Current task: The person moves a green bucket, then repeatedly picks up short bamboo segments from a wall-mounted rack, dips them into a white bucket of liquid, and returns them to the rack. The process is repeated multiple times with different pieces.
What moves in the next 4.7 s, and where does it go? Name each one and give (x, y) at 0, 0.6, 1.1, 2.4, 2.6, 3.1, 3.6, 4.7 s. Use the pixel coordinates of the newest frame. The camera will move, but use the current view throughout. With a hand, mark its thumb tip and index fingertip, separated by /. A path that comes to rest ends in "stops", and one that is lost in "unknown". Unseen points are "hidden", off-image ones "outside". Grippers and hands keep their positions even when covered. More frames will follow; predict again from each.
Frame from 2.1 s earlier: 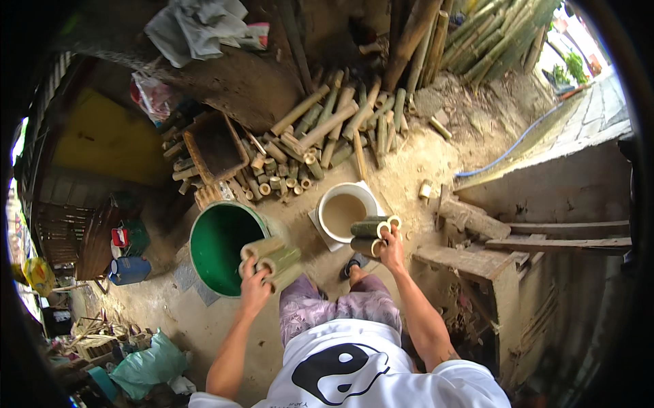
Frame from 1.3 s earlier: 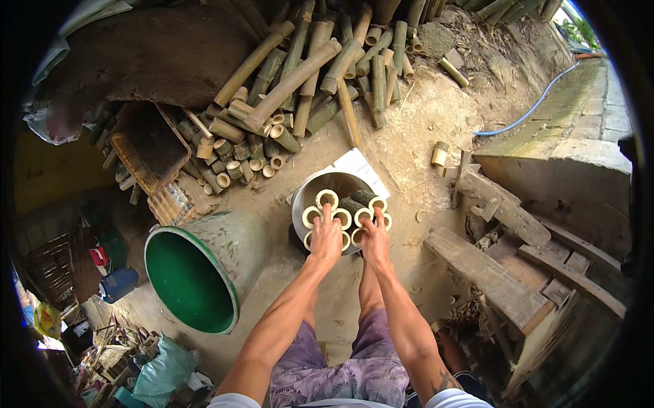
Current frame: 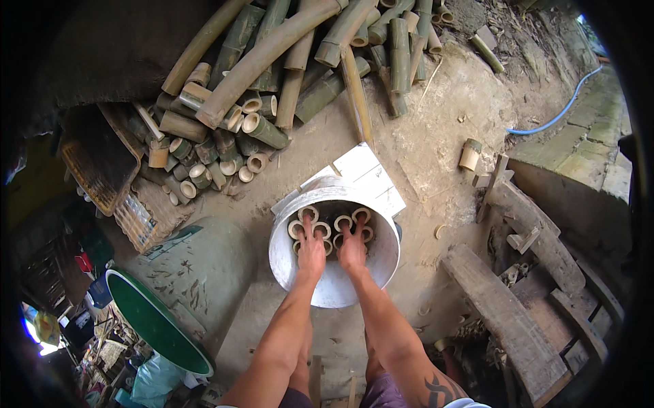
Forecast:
bunch of pale bamboo segments: (310, 232) (311, 228) (305, 245) (308, 228) stops
bunch of green bamboo segments: (354, 230) (354, 223) (357, 228) (353, 226) (356, 228) (354, 225) (351, 225) (339, 244)
left hand: (318, 246)/(316, 234) (318, 240)/(318, 226) (312, 263)/(317, 251) (317, 244)/(322, 229) (319, 237)/(323, 218) (320, 242)/(319, 223) (316, 242)/(317, 225) (316, 243)/(316, 231)
right hand: (345, 247)/(342, 223) (346, 239)/(345, 218) (355, 241)/(347, 225) (349, 240)/(342, 217) (347, 244)/(345, 224) (348, 241)/(347, 216) (348, 243)/(342, 219) (344, 200)/(346, 196)

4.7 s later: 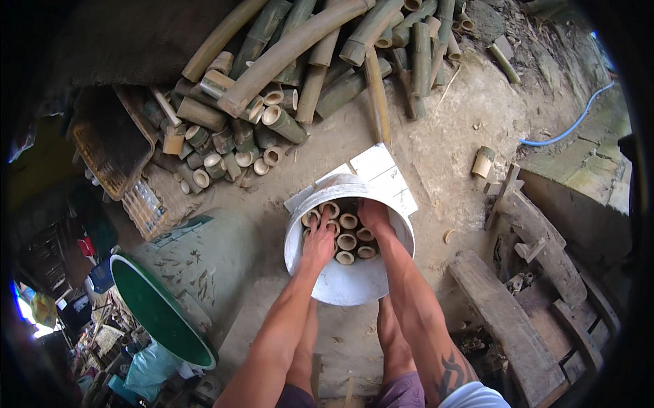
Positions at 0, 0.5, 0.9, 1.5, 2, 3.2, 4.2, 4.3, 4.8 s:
bunch of pale bamboo segments: (321, 221) (316, 224) (313, 225) (319, 225) (310, 233) (300, 242) (292, 240) stops
left hand: (328, 240)/(329, 228) (327, 242)/(322, 225) (323, 244)/(316, 228) (329, 249)/(318, 238) (334, 248)/(316, 230) (332, 247)/(320, 240) (326, 238)/(317, 233) (330, 240)/(319, 234) (332, 237)/(319, 223)
right hand: (359, 198)/(361, 195) (355, 201)/(358, 197) (350, 215)/(352, 213) (355, 199)/(355, 191) (360, 224)/(361, 223) (359, 248)/(365, 243) (370, 200)/(374, 193) (369, 190)/(369, 187) (368, 194)/(370, 190)

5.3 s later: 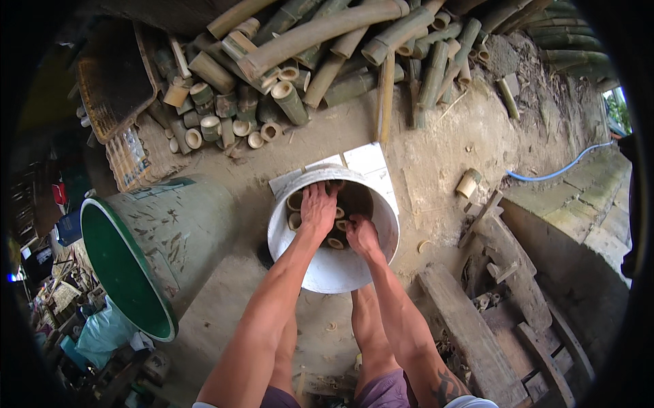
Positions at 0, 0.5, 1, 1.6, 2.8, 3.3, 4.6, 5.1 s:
bunch of pale bamboo segments: (306, 208) (316, 204) (310, 224) (310, 224) (310, 224) (307, 237) (310, 225) (308, 228)
bunch of green bamboo segments: (341, 227) (342, 220) (342, 209) (321, 237) (372, 236) (358, 212) (337, 196) (339, 195)
left hand: (329, 206)/(332, 185) (332, 208)/(333, 184) (325, 203)/(328, 191) (293, 256)/(295, 243) (329, 199)/(344, 182) (309, 223)/(312, 208) (316, 233)/(314, 224) (324, 242)/(313, 228)
right hand: (348, 220)/(350, 216) (346, 218)/(352, 210) (349, 229)/(355, 222) (375, 222)/(370, 215) (384, 273)/(378, 257) (364, 238)/(357, 220) (333, 209)/(325, 197) (334, 212)/(325, 202)

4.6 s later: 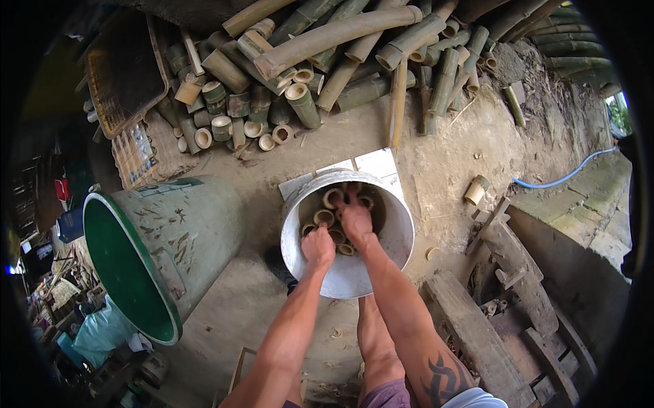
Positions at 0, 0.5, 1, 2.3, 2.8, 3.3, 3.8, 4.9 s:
bunch of pale bamboo segments: (323, 228) (321, 231) (310, 237) stops
bunch of green bamboo segments: (348, 201) (350, 200) (374, 246) (353, 262) (363, 263) (354, 297) (145, 263) hidden
left hand: (326, 238)/(324, 229) (334, 247)/(323, 233) (317, 291)/(313, 273) (260, 279)/(256, 267) (205, 272)/(206, 270) (284, 284)/(280, 263) (277, 353)/(287, 337) (315, 308)/(319, 295)
right hand: (344, 214)/(336, 202) (345, 217)/(336, 206) (386, 269)/(381, 251) (368, 283)/(356, 274) (380, 281)/(368, 272) (395, 333)/(384, 307) (160, 280)/(154, 264) (220, 277)/(211, 261)

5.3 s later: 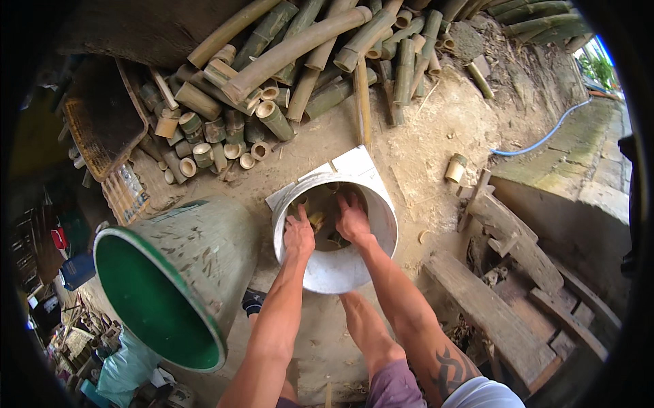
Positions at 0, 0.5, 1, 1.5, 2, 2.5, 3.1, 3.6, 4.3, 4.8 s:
bunch of pale bamboo segments: (315, 216) (320, 213) (313, 210) (308, 211) (313, 215) (318, 219) (310, 215) (311, 230) (311, 272) (310, 276)
dark green bamboo segment: hidden hidden hidden hidden hidden hidden hidden (347, 222) (348, 263) (359, 261)
left hand: (305, 229)/(299, 208) (314, 198)/(307, 189) (310, 219)/(311, 197) (310, 218)/(308, 208) (318, 236)/(319, 223) (324, 240)/(324, 224) (314, 234)/(313, 218) (308, 243)/(308, 231) (318, 278)/(316, 263) (325, 284)/(324, 266)
right hand: (339, 214)/(341, 196) (332, 214)/(350, 194) (336, 220)/(334, 211) (353, 202)/(351, 191) (355, 223)/(349, 219) (339, 226)/(352, 215) (344, 222)/(350, 217) (355, 249)/(370, 230) (356, 286)/(369, 258) (368, 283)/(381, 254)

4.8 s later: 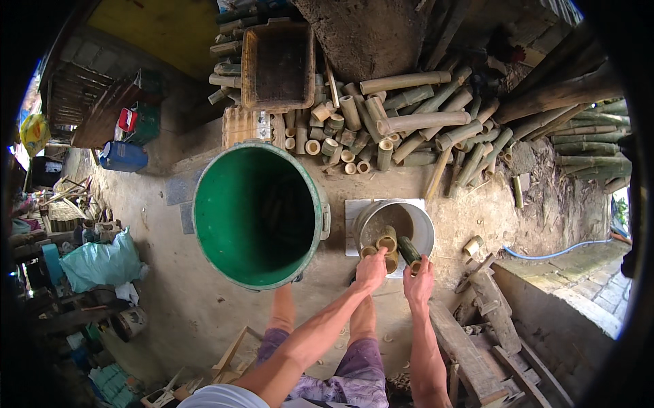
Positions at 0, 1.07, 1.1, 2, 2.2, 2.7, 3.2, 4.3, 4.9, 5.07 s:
bunch of pale bamboo segments: (383, 248) (385, 251) (384, 253) (278, 222) hidden hidden hidden hidden hidden hidden
green bamboo segment: hidden hidden hidden hidden hidden hidden hidden (392, 241) (408, 247) (407, 248)
left hand: (382, 261)/(385, 251) (381, 260)/(386, 251) (380, 262)/(384, 253) (272, 229)/(277, 225) (282, 225)/(283, 222) (278, 215)/(280, 209) (383, 241)/(381, 234) (388, 240)/(387, 232) (383, 253)/(386, 234) (383, 251)/(384, 234)
right hand: (409, 269)/(423, 255) (415, 266)/(426, 258) (418, 265)/(429, 258) (295, 228)/(299, 222) (295, 222)/(298, 215) (280, 220)/(280, 210) (383, 250)/(390, 249) (387, 247)/(400, 240) (402, 260)/(413, 249) (402, 261)/(414, 249)

